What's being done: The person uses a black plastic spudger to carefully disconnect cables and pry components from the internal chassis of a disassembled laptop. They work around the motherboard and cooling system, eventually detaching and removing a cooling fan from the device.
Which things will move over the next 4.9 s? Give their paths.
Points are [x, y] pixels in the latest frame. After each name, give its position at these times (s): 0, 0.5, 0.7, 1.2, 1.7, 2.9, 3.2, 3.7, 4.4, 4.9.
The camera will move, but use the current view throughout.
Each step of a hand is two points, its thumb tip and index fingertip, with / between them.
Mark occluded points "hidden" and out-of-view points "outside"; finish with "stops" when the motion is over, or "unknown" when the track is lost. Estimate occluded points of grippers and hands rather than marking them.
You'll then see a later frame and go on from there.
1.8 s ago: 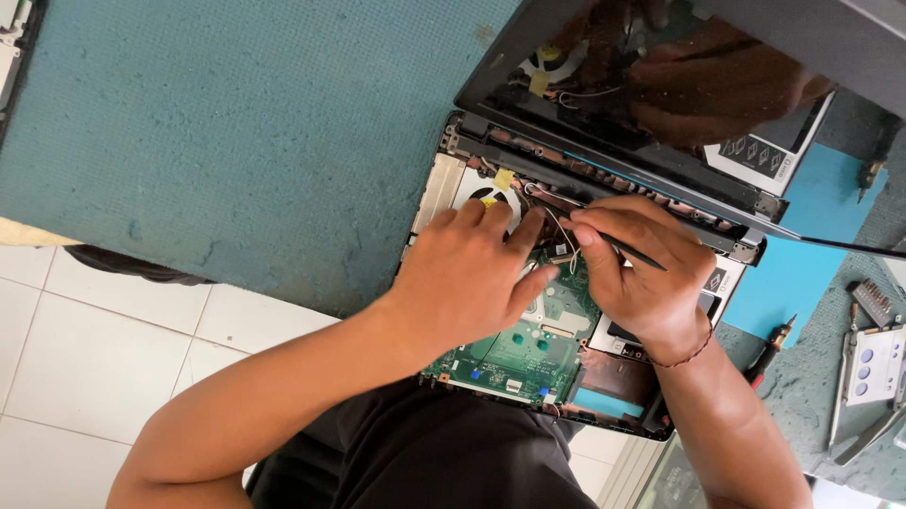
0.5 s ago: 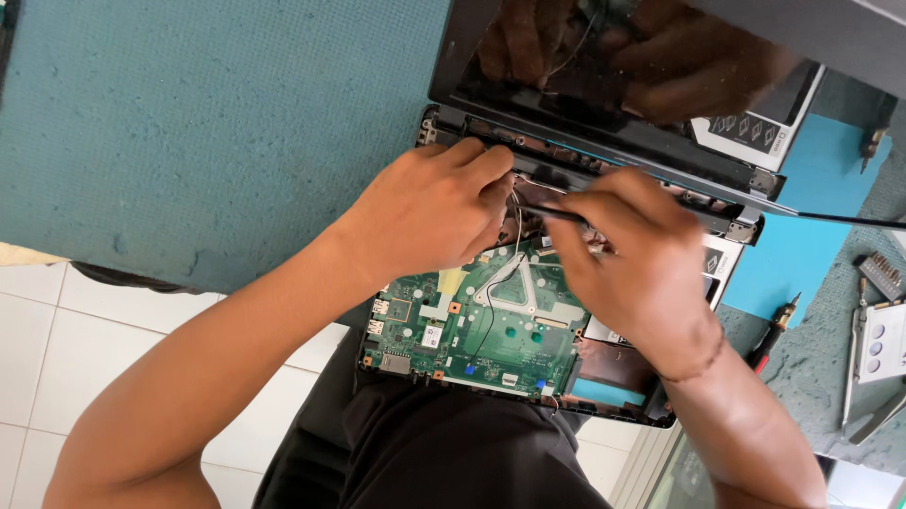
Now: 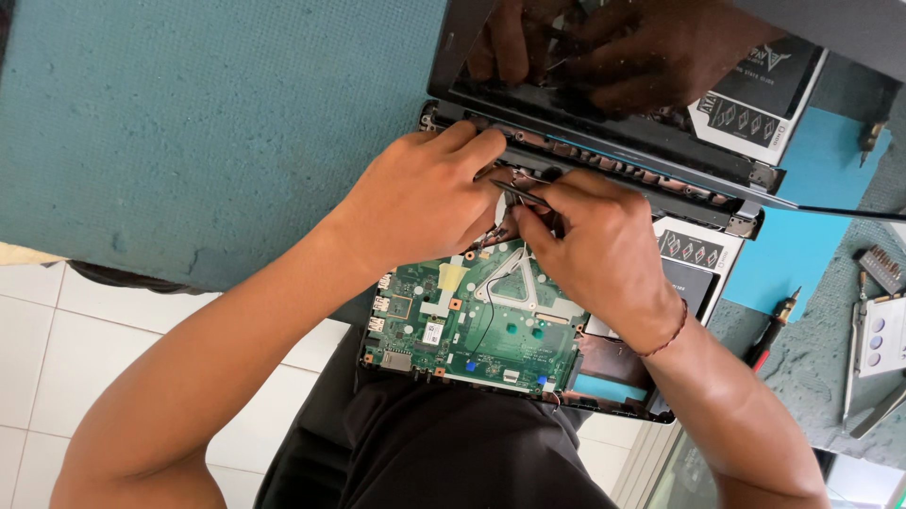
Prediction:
black plastic spudger: [532, 198] [537, 190] [523, 193] [530, 191] [532, 193] [531, 197] [544, 190] [558, 216] [583, 263] [597, 235]
thin white antenna wire: [510, 198] [512, 199] [511, 200] [513, 202] [517, 200] [515, 182] [514, 176] [558, 218] [542, 208] [551, 220]
left hand: [488, 188]/[461, 204] [480, 189]/[469, 191] [483, 197]/[450, 204] [486, 201]/[453, 198] [504, 210]/[462, 194] [525, 219]/[486, 213] [520, 223]/[501, 188] [512, 211]/[510, 184] [491, 187]/[518, 180] [493, 189]/[517, 180]
right hand: [528, 206]/[534, 209] [542, 188]/[528, 181] [541, 189]/[521, 182] [539, 196]/[556, 172] [539, 192]/[552, 176] [521, 188]/[531, 188] [530, 184]/[538, 194] [590, 247]/[588, 220] [544, 248]/[560, 241] [569, 219]/[573, 216]

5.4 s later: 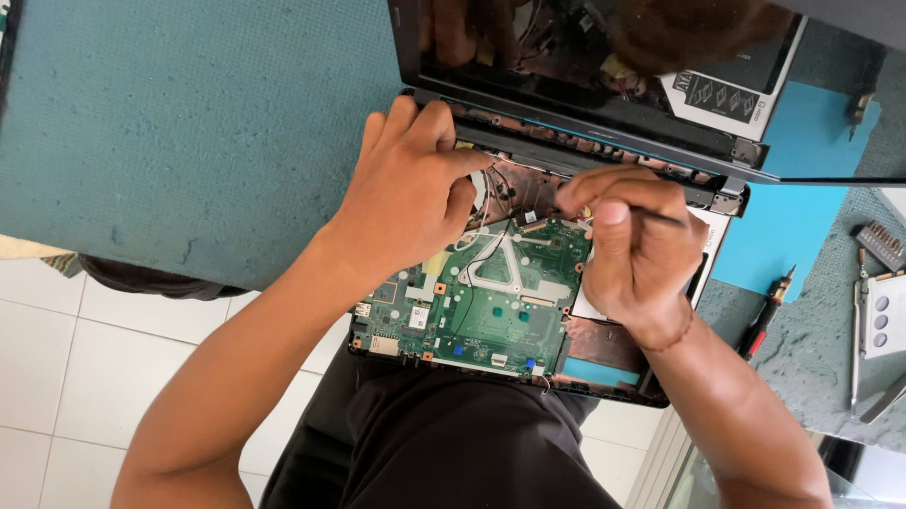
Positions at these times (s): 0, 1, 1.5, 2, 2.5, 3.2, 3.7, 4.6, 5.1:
black plastic spudger: [634, 212] [510, 242] [572, 220] [538, 194] [508, 168] [511, 164] [503, 178] stops
thin white antenna wire: [545, 212] [493, 193] [522, 198] [490, 203] [483, 195] [490, 207] [495, 196] [486, 185] [485, 179]
left hand: [459, 171]/[489, 163] [424, 145]/[439, 162] [479, 165]/[470, 170] [469, 150]/[464, 162] [435, 154]/[433, 160] [439, 161]/[460, 166] [445, 159]/[438, 168] [454, 189]/[442, 176] [454, 192]/[434, 179]
right hand: [612, 201]/[601, 201] [512, 224]/[491, 216] [571, 208]/[538, 201] [501, 200]/[514, 181] [495, 177]/[512, 197] [501, 177]/[523, 199] [510, 173]/[496, 167] stops

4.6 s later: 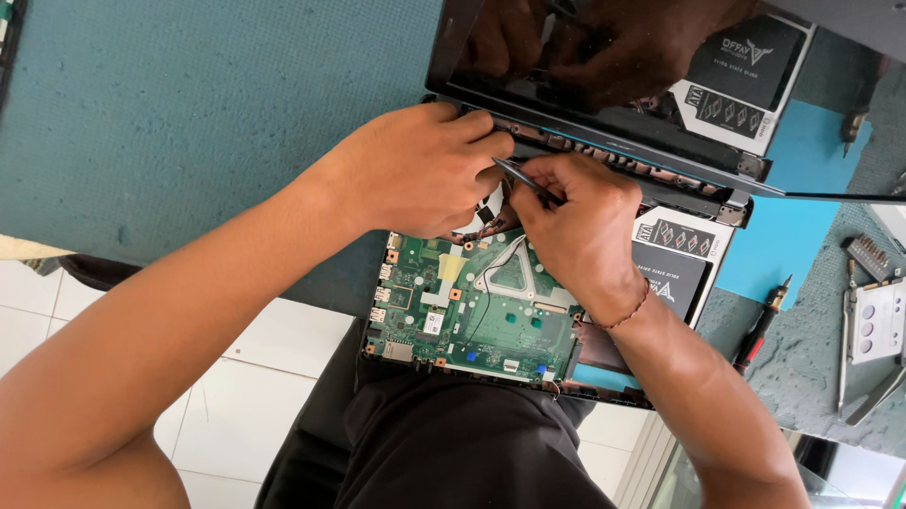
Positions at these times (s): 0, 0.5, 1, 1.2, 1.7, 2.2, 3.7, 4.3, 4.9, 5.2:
black plastic spudger: [529, 182] [523, 185] [521, 192] [530, 203] [507, 208] [508, 216] [522, 212] [517, 230] stops
thin white antenna wire: [507, 191] [507, 185] [515, 166] [520, 170] [525, 168] [525, 170] [527, 170] [529, 173] [533, 171] [536, 173]
left hand: [475, 194]/[463, 181] [475, 198]/[455, 184] [474, 200]/[448, 189] [473, 191]/[489, 166] [472, 197]/[499, 160] [473, 199]/[482, 164] [474, 199]/[490, 166] [480, 203]/[484, 170] stops
right hand: [532, 185]/[529, 175] [528, 185]/[522, 177] [522, 194]/[509, 178] [530, 192]/[512, 183] [545, 209]/[512, 176] [556, 212]/[506, 178] [565, 221]/[511, 177] [593, 190]/[508, 172] [555, 181]/[523, 176] [553, 186]/[528, 176]

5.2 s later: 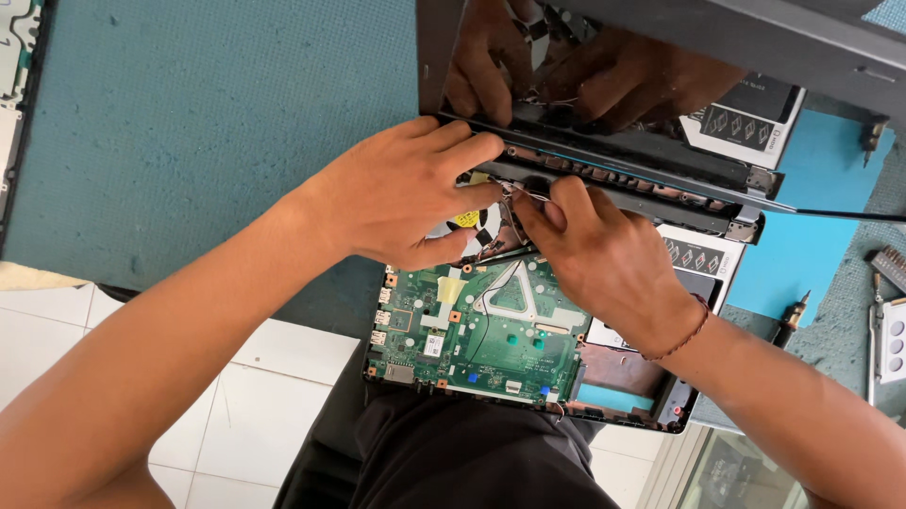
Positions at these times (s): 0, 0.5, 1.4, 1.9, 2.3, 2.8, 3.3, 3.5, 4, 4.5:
black plastic spudger: [515, 252] [515, 252] [556, 253] [677, 267] [584, 216] [575, 216] [798, 239] [848, 255] [654, 241] [627, 220]
thin white antenna wire: [532, 195] [534, 195] [556, 199] [569, 221] [525, 195] [518, 198] [570, 233] [570, 233] [570, 233] [578, 230]
left hand: [472, 231]/[480, 194] [477, 232]/[493, 193] [499, 228]/[495, 178] [502, 213]/[492, 192] [488, 205]/[492, 185] [495, 215]/[498, 185] [518, 228]/[518, 195] [538, 238]/[540, 199] [500, 233]/[509, 201] [497, 240]/[504, 234]
right hand: [550, 208]/[525, 197] [566, 215]/[528, 194] [568, 242]/[561, 216] [631, 247]/[632, 233] [557, 198]/[557, 201] [551, 200]/[549, 200] [812, 225]/[751, 221] [819, 239]/[750, 243] [609, 241]/[630, 227] [595, 217]/[596, 232]

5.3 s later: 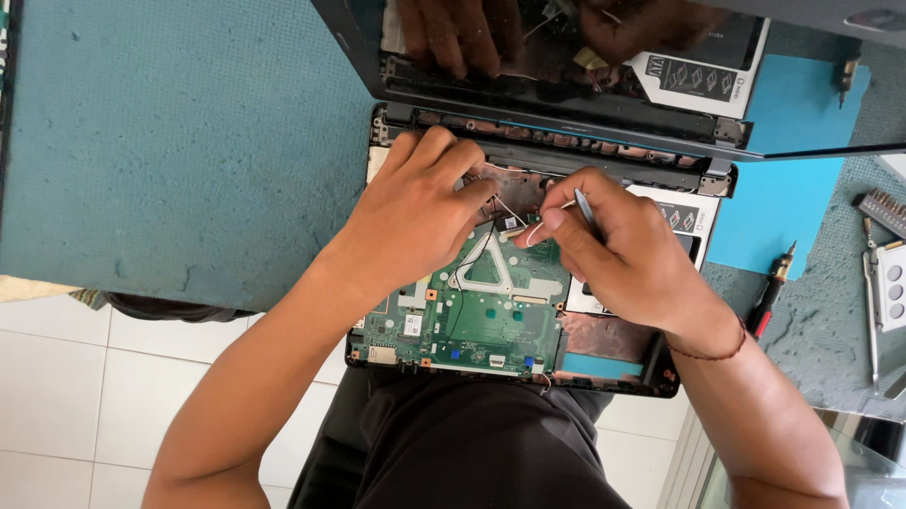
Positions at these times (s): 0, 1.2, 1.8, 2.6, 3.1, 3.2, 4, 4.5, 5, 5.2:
black plastic spudger: [587, 212] hidden [631, 195] [548, 201] [555, 202] [555, 203] [567, 184] [553, 180] [562, 166] [561, 168]
thin white antenna wire: [515, 215] [534, 196] [519, 206] [517, 158] [522, 159] [522, 162] [525, 163] [513, 177] [528, 170] [527, 170]
left hand: [482, 204]/[479, 189] [487, 235]/[473, 213] [489, 208]/[476, 206] [400, 156]/[427, 147] [427, 169]/[440, 165] [427, 166]/[440, 168] [469, 169]/[454, 178] [470, 177]/[459, 174] [462, 208]/[478, 210] [477, 202]/[470, 205]
right hand: [551, 215]/[551, 223] [573, 210]/[570, 203] [580, 187]/[581, 184] [545, 170]/[525, 156] [551, 172]/[540, 164] [550, 178]/[537, 170] [562, 181]/[547, 170] [521, 179]/[535, 172] [544, 171]/[543, 174] [540, 174]/[548, 182]

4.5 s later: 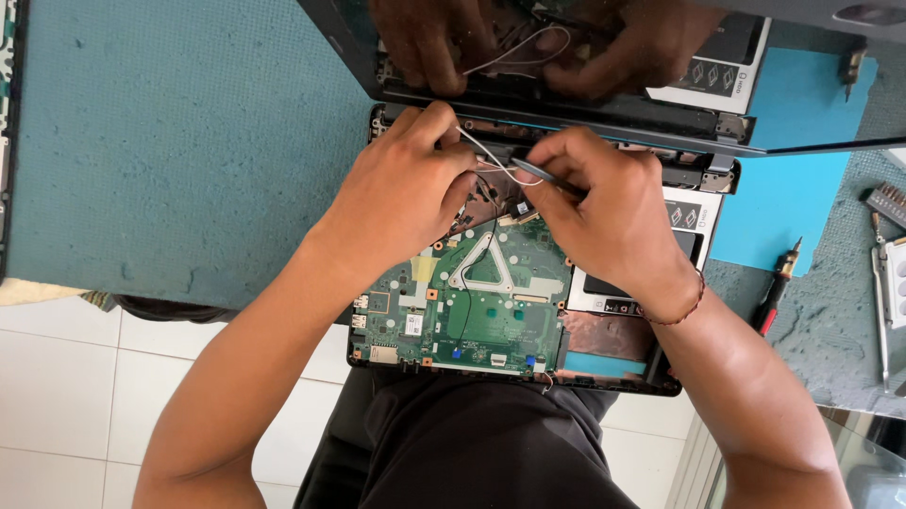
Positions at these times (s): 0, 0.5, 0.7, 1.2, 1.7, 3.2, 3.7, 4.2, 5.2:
black plastic spudger: [552, 178] [561, 163] [560, 166] [572, 162] [502, 191] [610, 160] [520, 188] [515, 183] [515, 171]
thin white antenna wire: [512, 175] [527, 168] [526, 169] [527, 166] [519, 193] [474, 222] stops
black display cable with connector: [521, 209] [521, 209] [517, 213] [492, 174] [436, 157] [480, 168] [475, 178] [478, 175] [480, 170]
left hand: [469, 176]/[458, 173] [461, 207]/[477, 209] [477, 201]/[470, 204] [458, 174]/[463, 171] [444, 156]/[444, 162] [467, 167]/[474, 164] [437, 179]/[455, 186] [459, 196]/[469, 180] [461, 204]/[480, 186]
right hand: [519, 177]/[534, 170] [543, 169]/[542, 172] [539, 172]/[547, 180] [550, 178]/[531, 190] [491, 208]/[503, 200] [547, 178]/[556, 146] [520, 186]/[501, 173] [510, 191]/[512, 201] [514, 183]/[527, 217]

